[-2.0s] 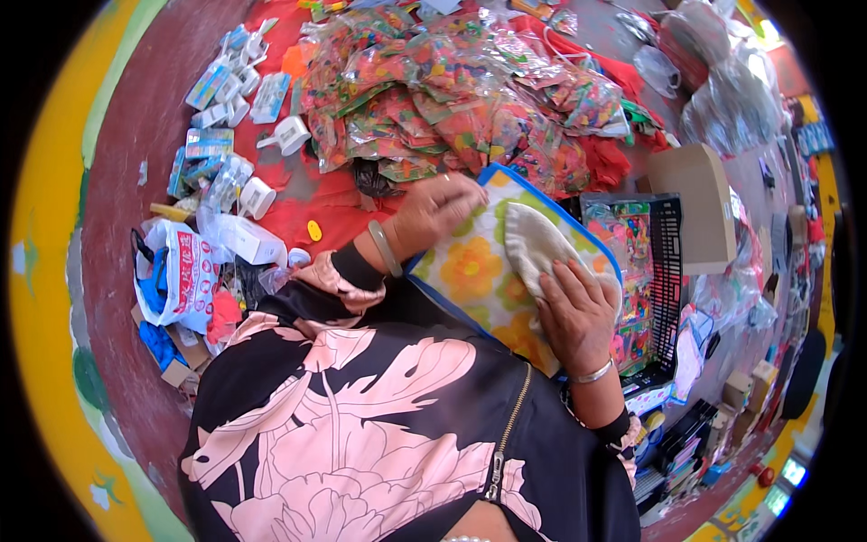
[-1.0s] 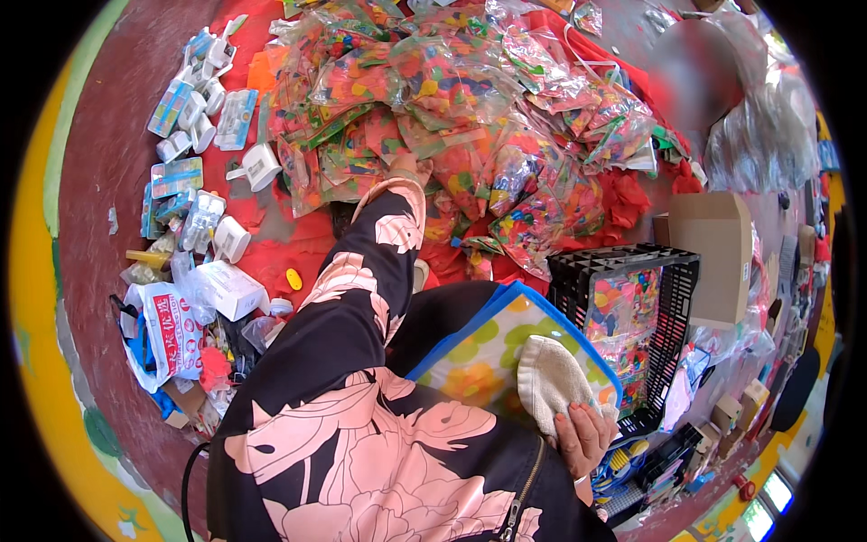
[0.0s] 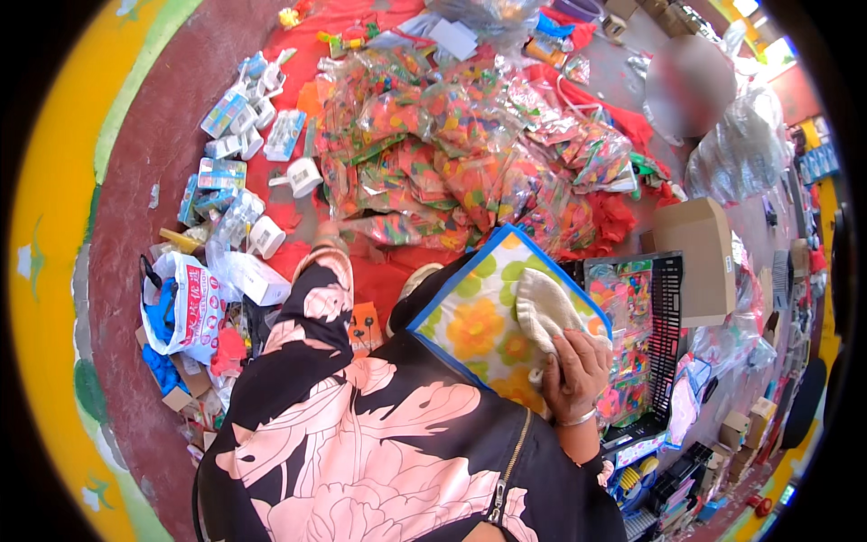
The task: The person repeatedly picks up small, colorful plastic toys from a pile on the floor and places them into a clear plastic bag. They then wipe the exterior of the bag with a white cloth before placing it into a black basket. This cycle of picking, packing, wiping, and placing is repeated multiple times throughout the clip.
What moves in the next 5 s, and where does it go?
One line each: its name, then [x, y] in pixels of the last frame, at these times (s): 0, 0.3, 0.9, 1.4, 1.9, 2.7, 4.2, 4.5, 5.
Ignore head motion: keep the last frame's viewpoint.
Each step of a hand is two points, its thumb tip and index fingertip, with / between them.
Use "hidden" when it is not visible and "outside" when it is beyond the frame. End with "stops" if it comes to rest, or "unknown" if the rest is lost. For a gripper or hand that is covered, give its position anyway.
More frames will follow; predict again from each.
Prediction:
white wiping cloth: [547, 312] [547, 319] [567, 352] [645, 419] [515, 316] [605, 408] [659, 464] [583, 419] [483, 301]
floral mat with blue trim: [504, 318] [503, 325] [508, 341] [534, 346] [536, 340] [532, 350] [524, 420] stops
clear bag of colorful balloons: [386, 228] [339, 210] [519, 272] [528, 350] [540, 344] [531, 348] [626, 367] [533, 367] [535, 335]
left hand: [344, 216]/[344, 215] [322, 176]/[311, 165] [372, 128]/[427, 81] [473, 295]/[483, 288] [482, 288]/[492, 283] [482, 287]/[491, 282] [557, 264]/[565, 253] [455, 307]/[455, 316] [459, 309]/[472, 292]
right hand: [555, 356]/[560, 339] [551, 358]/[558, 344] [565, 388]/[577, 371] [675, 420]/[681, 402] [496, 353]/[507, 319] [629, 399]/[625, 389] [687, 441]/[693, 446] [580, 448]/[581, 450] [484, 332]/[496, 301]

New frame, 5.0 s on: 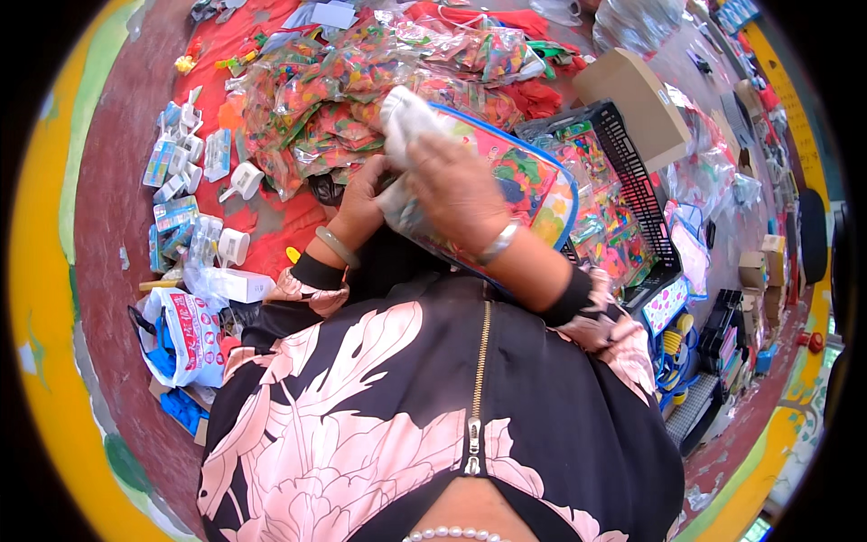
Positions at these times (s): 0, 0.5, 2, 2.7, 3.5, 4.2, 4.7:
white wiping cloth: [405, 152] [485, 171] [694, 273] [636, 187] [596, 171] [508, 172] [515, 170]
floral mat with blue trim: [488, 194] [488, 194] [480, 199] [470, 201] [475, 203] [454, 193] [467, 189]
clear bag of colorful balloons: [481, 183] [469, 190] [646, 199] [585, 172] hidden hidden hidden
left hand: [401, 189]/[404, 168] [389, 194]/[396, 184] [381, 181]/[386, 164] [370, 209]/[373, 195] [391, 211]/[392, 195] [328, 181]/[332, 185] [300, 183]/[296, 184]
right hand: [419, 179]/[416, 148] [501, 229]/[495, 197] [702, 205]/[696, 216] [645, 155]/[640, 154] [619, 139]/[609, 129] [520, 221]/[509, 207] [517, 217]/[514, 209]

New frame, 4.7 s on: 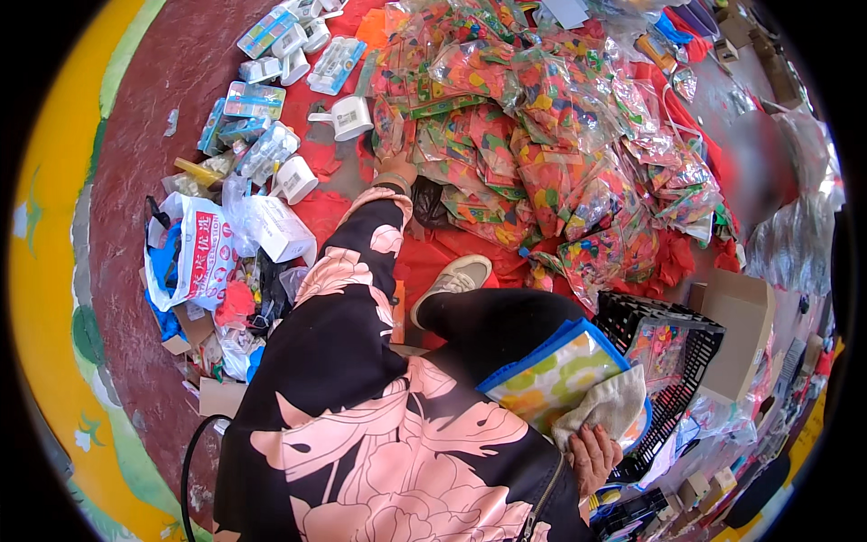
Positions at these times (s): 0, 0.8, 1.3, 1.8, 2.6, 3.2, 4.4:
white wiping cloth: [607, 406] [602, 407] [570, 417] [563, 509] [603, 530] [611, 521] [614, 526]
floral mat with blue trim: [559, 379] [549, 384] [539, 399] [543, 434] stops
clear bag of colorful balloons: [393, 133] [387, 148] [377, 221] [492, 365] outside outside outside
left hand: [410, 161]/[405, 155] [365, 157]/[349, 152] [345, 189]/[350, 188] [312, 201]/[333, 178] [624, 369]/[626, 378] [643, 433]/[668, 389] [594, 373]/[613, 367]
right hand: [569, 450]/[574, 438] [569, 447]/[572, 434] [546, 454]/[552, 458] [598, 502]/[601, 503] [657, 500]/[637, 489] [687, 494]/[700, 465] [683, 512]/[675, 511]

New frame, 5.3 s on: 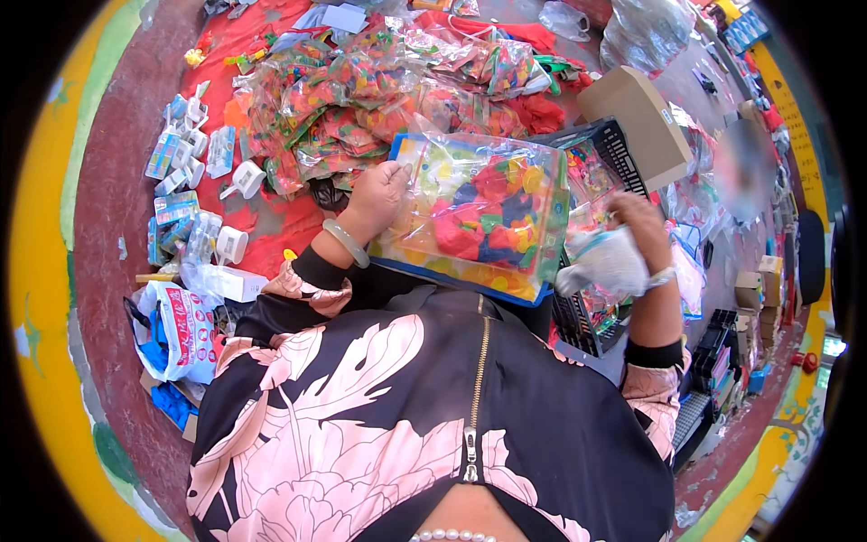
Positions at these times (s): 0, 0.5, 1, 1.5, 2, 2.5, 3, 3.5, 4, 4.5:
white wiping cloth: [603, 263] [431, 189] [507, 207] [597, 259] [592, 287] [564, 293] [566, 311] [576, 308] [570, 287] [438, 222]
clear bag of colorful balloons: [477, 213] [491, 210] [473, 213] [479, 214] [473, 216] [479, 215] [492, 180] [607, 181] [483, 205] [484, 217]
left hand: [407, 171]/[408, 181] [415, 179]/[417, 182] [408, 181]/[410, 190] [410, 180]/[412, 174] [376, 207]/[406, 186] [399, 202]/[418, 196] [466, 164]/[484, 152] [605, 91]/[604, 74] [417, 151]/[414, 168] [407, 167]/[413, 179]
right hand: [613, 210]/[608, 211] [431, 232]/[426, 192] [522, 208]/[521, 183] [615, 260]/[610, 251] [607, 272]/[610, 255] [569, 273]/[554, 248] [539, 299]/[564, 232] [598, 261]/[599, 252] [575, 214]/[572, 233] [471, 191]/[467, 163]

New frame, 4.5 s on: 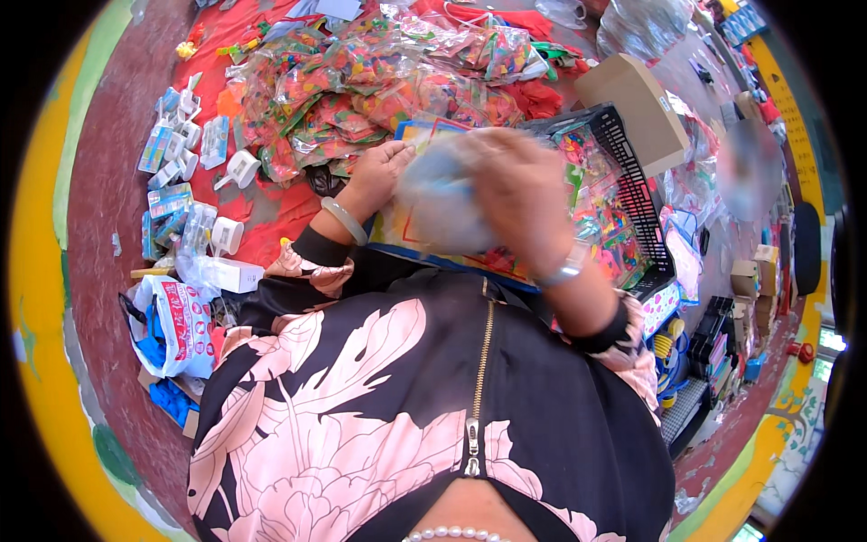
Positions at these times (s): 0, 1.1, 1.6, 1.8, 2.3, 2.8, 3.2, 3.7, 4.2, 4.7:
white wiping cloth: [444, 201] [542, 242] [558, 274] [545, 278] [588, 292] [675, 276] [657, 241] [612, 306] [619, 169] [504, 154]
floral mat with blue trim: [458, 210] [458, 210] [470, 206] [466, 205] [471, 205] [466, 202] [454, 200] [450, 198] [470, 205] [449, 193]
clear bag of colorful balloons: [485, 201] [470, 197] [468, 199] [456, 196] [507, 199] [648, 237] [629, 218] [613, 235] hidden hidden
left hand: [409, 149]/[415, 161] [399, 149]/[401, 161] [395, 150]/[400, 158] [394, 152]/[399, 155] [386, 147]/[393, 161] [383, 151]/[391, 163] [375, 153]/[384, 164] [379, 151]/[386, 164] [408, 164]/[405, 166] [328, 151]/[337, 155]
right hand: [477, 170]/[474, 141] [568, 231]/[563, 213] [557, 223]/[562, 240] [539, 219]/[544, 234] [603, 224]/[589, 224] [693, 233]/[688, 233] [673, 209]/[669, 213] [633, 282]/[635, 289] [656, 158]/[645, 149] [508, 202]/[501, 181]

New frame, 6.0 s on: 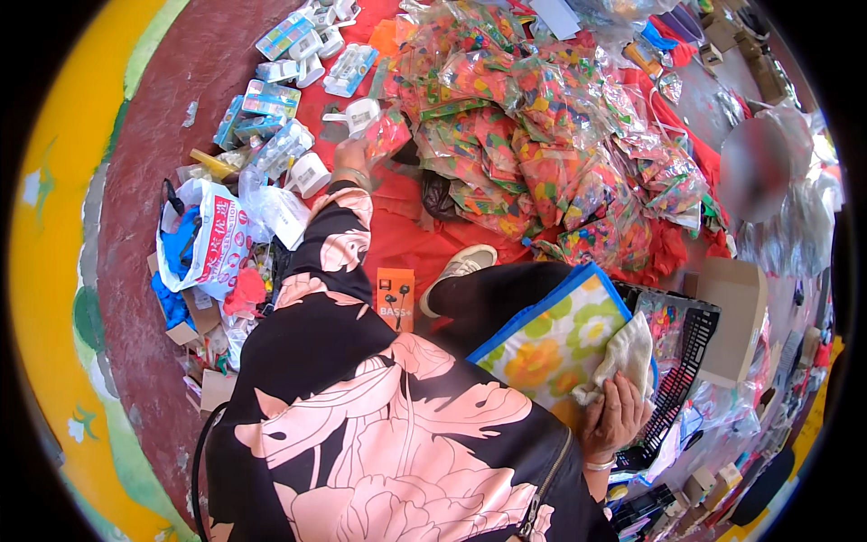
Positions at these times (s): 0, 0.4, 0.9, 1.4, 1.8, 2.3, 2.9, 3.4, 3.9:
white wiping cloth: [623, 363] [618, 372] [646, 455] [662, 446] [673, 461] [622, 480] [594, 529] [588, 509] [563, 475]
floral mat with blue trim: [558, 346] [556, 359] [566, 438] stops
clear bag of colorful balloons: [385, 134] [344, 122] [567, 233] [646, 363] [711, 395] [650, 430] [631, 478] [617, 446] [582, 399]
left hand: [365, 138]/[367, 139] [320, 119]/[323, 121] [484, 170]/[503, 151] [680, 105]/[717, 56] [572, 202]/[631, 213] [626, 341]/[646, 325] [594, 345]/[613, 330] [597, 299]/[601, 300] [586, 277]/[576, 266]
right hand: [601, 398]/[609, 381] [607, 404]/[610, 401] [667, 452]/[716, 426] [706, 406]/[709, 377] [730, 417]/[726, 407] [657, 441]/[654, 434] [631, 511]/[630, 505] [633, 478]/[622, 474] [598, 445]/[585, 449]

